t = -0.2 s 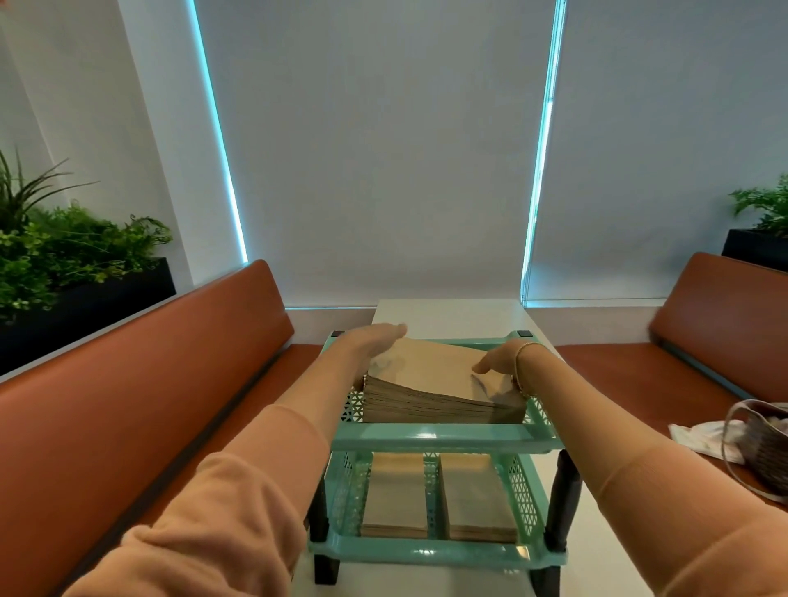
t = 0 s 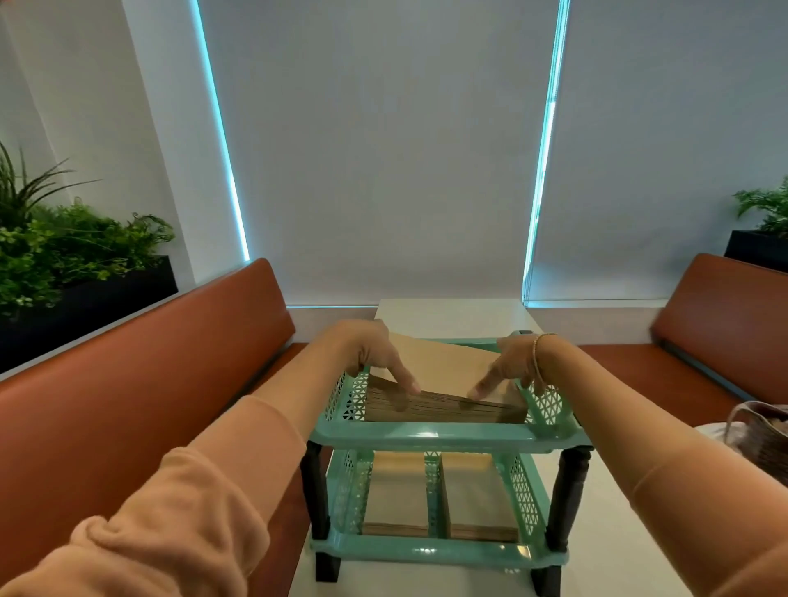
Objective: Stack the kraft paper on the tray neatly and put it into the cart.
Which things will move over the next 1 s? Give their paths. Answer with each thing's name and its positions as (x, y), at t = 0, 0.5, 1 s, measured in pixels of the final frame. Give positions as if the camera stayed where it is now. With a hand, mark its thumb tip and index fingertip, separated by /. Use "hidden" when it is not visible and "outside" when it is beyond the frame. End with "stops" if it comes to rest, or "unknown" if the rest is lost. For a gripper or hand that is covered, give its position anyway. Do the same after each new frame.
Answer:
left hand: (435, 397)/(391, 356) (392, 399)/(385, 382) (396, 408)/(377, 380)
right hand: (467, 402)/(494, 363) (490, 404)/(496, 393) (473, 417)/(482, 354)

